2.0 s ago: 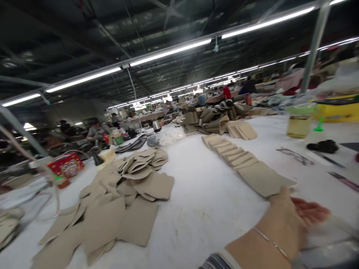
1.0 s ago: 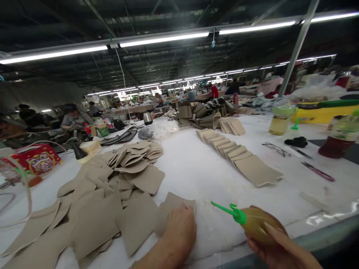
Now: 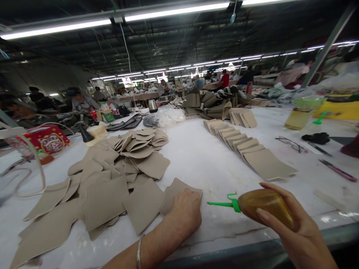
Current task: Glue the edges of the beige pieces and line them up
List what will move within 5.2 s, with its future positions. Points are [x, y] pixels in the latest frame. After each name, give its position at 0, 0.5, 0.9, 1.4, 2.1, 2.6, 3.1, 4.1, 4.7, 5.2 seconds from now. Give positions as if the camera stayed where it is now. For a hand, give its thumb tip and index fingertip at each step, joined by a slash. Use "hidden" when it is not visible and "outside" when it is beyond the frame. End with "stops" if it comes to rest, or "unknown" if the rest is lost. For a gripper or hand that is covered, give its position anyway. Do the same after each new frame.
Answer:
amber glue bottle with green nozzle: [264, 208] [241, 203] [236, 202] [239, 198] [239, 213] [239, 223] [238, 228] [242, 201] [242, 219] [243, 222]
left hand: [194, 208]/[195, 205] [190, 205]/[200, 196] [191, 204]/[198, 201] [195, 205]/[200, 198] [196, 205]/[199, 197] [196, 206]/[199, 199] [196, 205]/[199, 200] [196, 203]/[203, 195] stops
right hand: [256, 205]/[261, 184] [233, 204]/[238, 185] [228, 202]/[231, 184] [232, 200]/[236, 183] [234, 216]/[236, 197] [235, 226]/[236, 205] [235, 226]/[236, 205] [239, 204]/[244, 188] [237, 215]/[240, 199] [244, 219]/[239, 203]

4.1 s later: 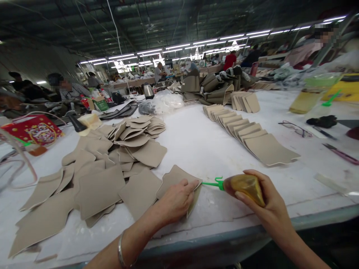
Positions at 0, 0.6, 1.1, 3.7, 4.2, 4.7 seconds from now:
amber glue bottle with green nozzle: [243, 188] [241, 205] [243, 208] hidden hidden [262, 210]
beige piece: [179, 187] [179, 187] [178, 186] [284, 159] stops
beige piece: [140, 193] [140, 193] [140, 193] [146, 200] [166, 198] [165, 198]
left hand: [194, 191]/[201, 182] [194, 192]/[201, 182] [194, 191]/[200, 181] [162, 200]/[167, 197] [180, 212]/[183, 202] [182, 207]/[186, 201]
right hand: [239, 191]/[245, 175] [237, 202]/[240, 186] [245, 206]/[239, 189] unknown

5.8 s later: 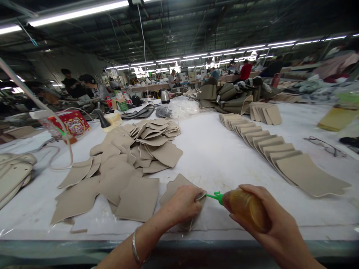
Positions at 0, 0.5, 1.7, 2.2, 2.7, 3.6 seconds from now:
amber glue bottle with green nozzle: [245, 207] [246, 205] [245, 218] [246, 222] [244, 235] [250, 221]
left hand: [194, 203]/[200, 206] [195, 206]/[198, 207] [194, 205]/[207, 196] stops
right hand: [235, 209]/[240, 189] [236, 206]/[242, 188] [239, 214]/[242, 196] [239, 228]/[242, 206] [241, 234]/[243, 211] [244, 225]/[249, 204]

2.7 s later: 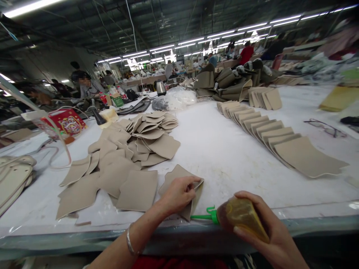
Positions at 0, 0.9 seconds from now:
amber glue bottle with green nozzle: [240, 217] [246, 205]
right hand: [237, 217]/[239, 196] [240, 208]/[245, 189]

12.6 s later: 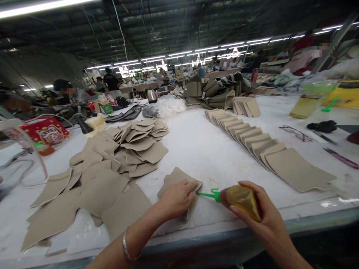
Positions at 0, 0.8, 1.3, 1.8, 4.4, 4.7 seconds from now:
amber glue bottle with green nozzle: [240, 200] [244, 200] [240, 203] [237, 217] hidden [266, 194]
beige piece: [179, 188] [180, 188] [179, 189] [180, 189] [197, 116] [197, 116]
beige piece: [154, 152] [154, 152] [154, 152] [154, 152] [175, 148] [195, 196]
left hand: [194, 191]/[200, 184] [193, 191]/[200, 185] [194, 193]/[199, 183] [194, 193]/[199, 182] [175, 152]/[178, 153] [197, 221]/[197, 204]
right hand: [234, 201]/[240, 183] [236, 199]/[243, 183] [234, 203]/[240, 187] [232, 216]/[235, 197] unknown

